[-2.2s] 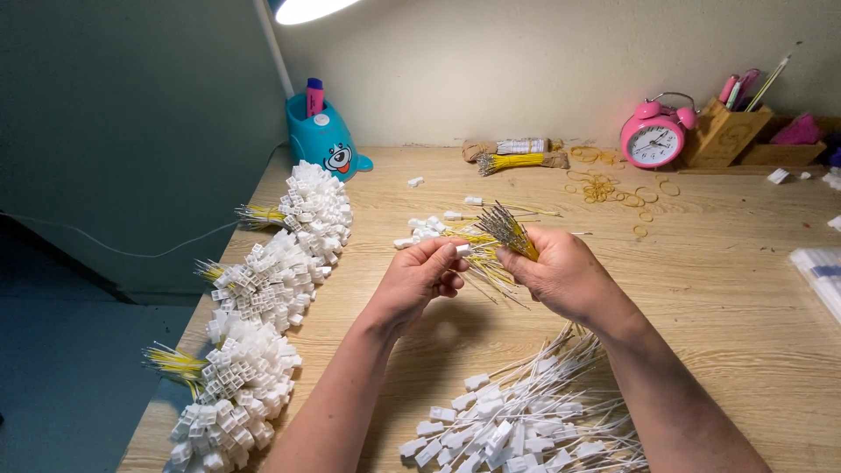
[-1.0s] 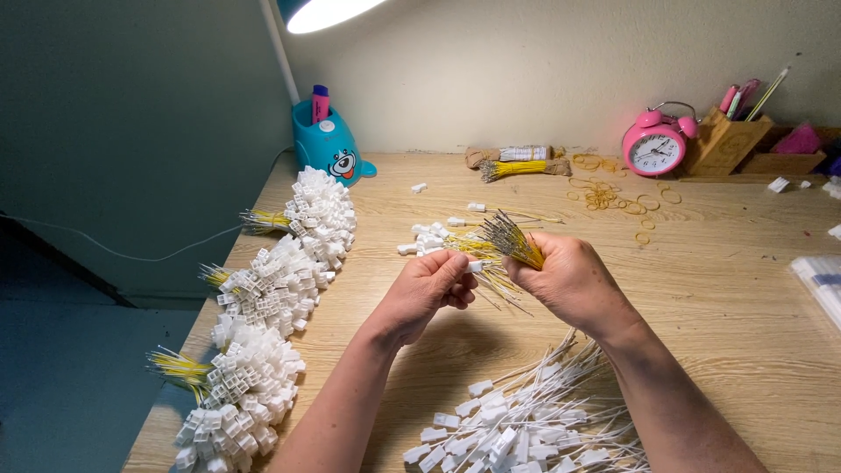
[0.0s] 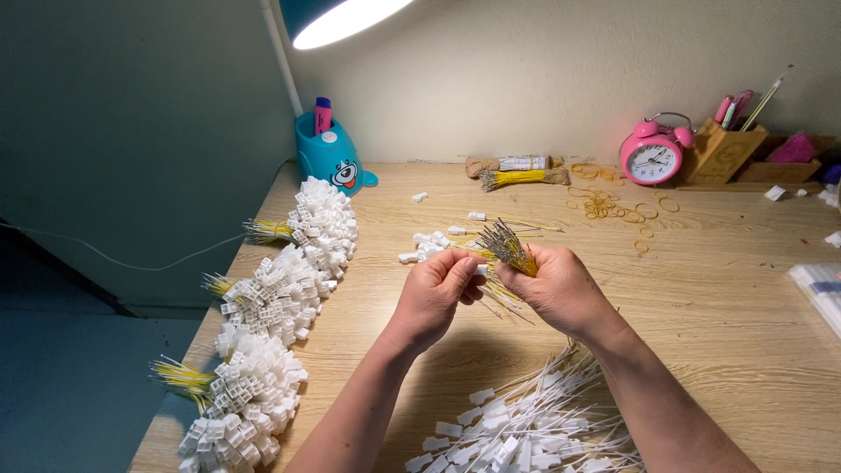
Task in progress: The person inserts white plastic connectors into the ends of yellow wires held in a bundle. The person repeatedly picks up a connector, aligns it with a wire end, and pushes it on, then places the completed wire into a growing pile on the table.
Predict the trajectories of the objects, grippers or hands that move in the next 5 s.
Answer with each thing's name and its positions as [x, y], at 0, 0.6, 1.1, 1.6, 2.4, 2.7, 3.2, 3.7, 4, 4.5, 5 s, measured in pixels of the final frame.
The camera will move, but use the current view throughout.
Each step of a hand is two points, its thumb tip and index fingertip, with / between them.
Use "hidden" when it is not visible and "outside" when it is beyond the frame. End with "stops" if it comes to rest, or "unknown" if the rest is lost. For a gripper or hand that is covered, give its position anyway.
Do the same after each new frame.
bundle of yellow wires: [511, 250] [509, 251] [555, 234] [517, 255] [518, 250] [532, 242] [532, 242] [522, 247] [523, 247] [523, 247] [519, 252]
white connector with wire: [481, 269] [483, 269] [438, 247] hidden hidden hidden hidden hidden hidden hidden hidden
white connector with wire: [481, 397] [481, 397] [481, 397] [481, 397] [481, 397] [481, 397] [474, 344] [467, 295] [476, 265] [473, 264] [481, 269]
left hand: [474, 258]/[484, 262] [474, 258]/[486, 259] [438, 253]/[437, 242] [487, 255]/[494, 246] [477, 256]/[481, 263] [475, 355]/[483, 337] [479, 397]/[480, 390] [466, 289]/[472, 288] [471, 253]/[482, 253] [467, 251]/[476, 250] [475, 254]/[484, 257]
right hand: [495, 268]/[504, 282] [493, 266]/[502, 277] [538, 248]/[539, 260] [498, 274]/[507, 293] [494, 266]/[499, 274] [507, 249]/[514, 271] [508, 256]/[516, 272] [504, 270]/[521, 289] [503, 264]/[518, 283] [510, 269]/[516, 284] [507, 279]/[523, 293]

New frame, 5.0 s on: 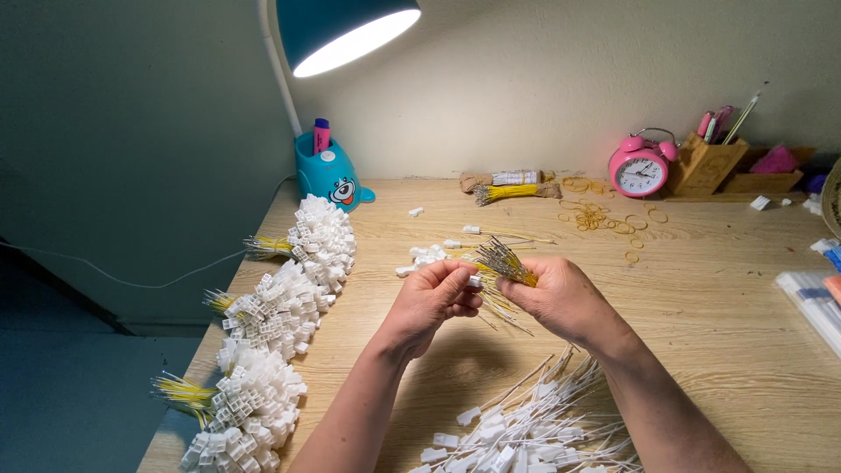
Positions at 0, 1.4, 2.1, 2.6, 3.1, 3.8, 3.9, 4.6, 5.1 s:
bundle of yellow wires: [510, 264] [508, 261] [506, 261] [502, 263] [546, 251] [517, 278] [515, 279] [580, 233] [517, 253]
white connector with wire: [474, 281] [479, 279] [476, 277] [482, 280] [445, 266] hidden hidden hidden hidden
left hand: [468, 266]/[477, 269] [474, 268]/[479, 270] [472, 263]/[477, 267] [477, 268]/[482, 271] [441, 256]/[444, 256] [457, 240]/[462, 236] [458, 244]/[466, 244] [409, 229]/[418, 236] [473, 252]/[477, 256]
right hand: [499, 290]/[515, 304] [496, 278]/[501, 288] [494, 283]/[499, 288] [493, 281]/[496, 284] [533, 270]/[533, 280] [499, 299]/[501, 311] [498, 302]/[499, 314] [556, 241]/[561, 263] [494, 259]/[496, 278]

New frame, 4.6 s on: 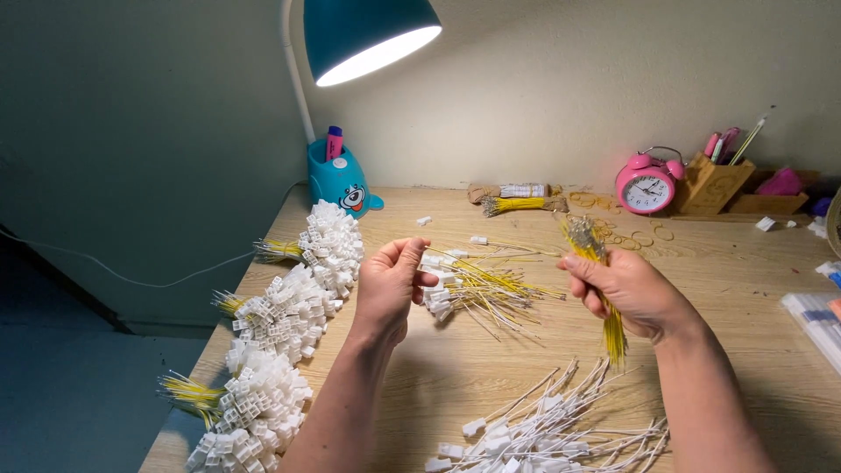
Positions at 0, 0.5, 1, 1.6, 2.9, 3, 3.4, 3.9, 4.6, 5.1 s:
bundle of yellow wires: [589, 247] [527, 264] [551, 254] [561, 252] [535, 265] stops
white connector with wire: [473, 427] [473, 427] [473, 427] [481, 404] [484, 279] [486, 280] [490, 282] [484, 278] [491, 282] [492, 282]
left hand: [420, 238]/[428, 245] [483, 262]/[487, 266] [489, 309]/[486, 296] [480, 413]/[473, 407] [478, 273]/[483, 269] [480, 274]/[484, 269] [486, 276]/[490, 273] [476, 270]/[481, 269] [481, 274]/[486, 270] [483, 274]/[485, 271]
right hand: [565, 254]/[569, 276] [504, 270]/[505, 289] [521, 259]/[529, 278] [534, 263]/[533, 270] [518, 286]/[519, 293] [521, 288]/[522, 295] [522, 290]/[527, 301] [524, 290]/[532, 304] [518, 291]/[531, 304] [513, 286]/[517, 295]

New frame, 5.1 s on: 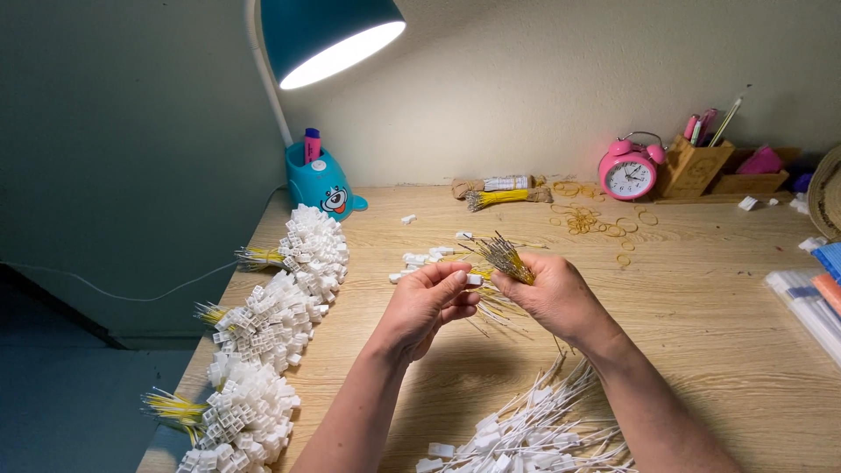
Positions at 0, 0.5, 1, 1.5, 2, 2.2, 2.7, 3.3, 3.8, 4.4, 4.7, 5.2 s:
bundle of yellow wires: [510, 261] [501, 265] [503, 262] [532, 259] [532, 260] [572, 238] [514, 264] [518, 262] [517, 262] [518, 264] stops
left hand: [465, 271]/[468, 268] [469, 272]/[472, 269] [469, 272]/[471, 268] [435, 257]/[419, 236] [439, 253]/[442, 260] [427, 253]/[429, 259] [471, 283]/[468, 270] [485, 447]/[485, 433] [480, 421]/[488, 411] [469, 411]/[475, 388] outside outside
right hand: [494, 282]/[499, 291] [492, 283]/[498, 291] [496, 282]/[492, 287] [512, 271]/[519, 290] [517, 281]/[514, 286] [555, 252]/[559, 260] [489, 281]/[493, 290] [496, 281]/[499, 289] [494, 282]/[498, 290] [495, 284]/[501, 294] [490, 287]/[493, 298] [488, 288]/[497, 301]

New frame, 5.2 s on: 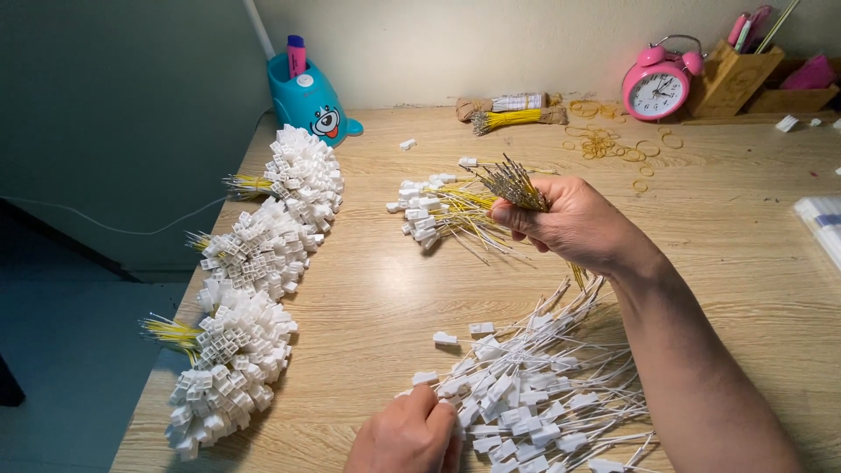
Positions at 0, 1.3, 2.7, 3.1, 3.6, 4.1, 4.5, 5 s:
white connector with wire: hidden [451, 239] [474, 203] [467, 202] [472, 203] [470, 203] [472, 204] [479, 207]
left hand: [451, 430]/[435, 430] [449, 243]/[449, 225] [464, 201]/[468, 186] [457, 200]/[462, 185] [462, 201]/[466, 186] [461, 200]/[466, 186] [461, 202]/[466, 187] [471, 204]/[473, 189]

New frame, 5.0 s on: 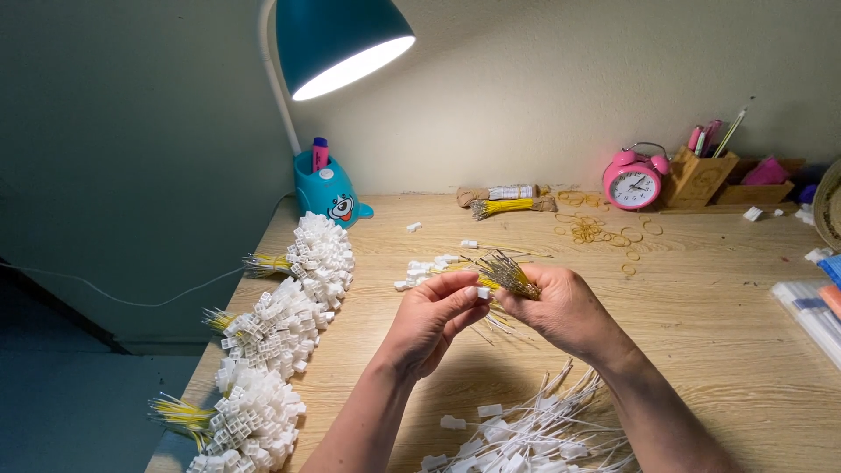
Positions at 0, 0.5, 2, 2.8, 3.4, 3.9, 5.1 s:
bundle of yellow wires: [513, 277] [509, 277] [576, 251] [546, 258] [547, 257] [522, 274] [517, 280]
white connector with wire: [490, 411] [490, 411] [490, 411] [495, 408] [472, 316] [469, 290] [474, 293]
left hand: [476, 289]/[477, 274] [479, 289]/[478, 274] [411, 258]/[414, 269] [488, 412]/[491, 401] [467, 319]/[469, 305] [461, 290]/[466, 277] [466, 292]/[471, 282]
right hand: [495, 299]/[502, 306] [494, 300]/[497, 306] [556, 269]/[556, 272] [526, 275]/[528, 289] [524, 275]/[523, 279] [506, 294]/[511, 303] [501, 301]/[524, 314]

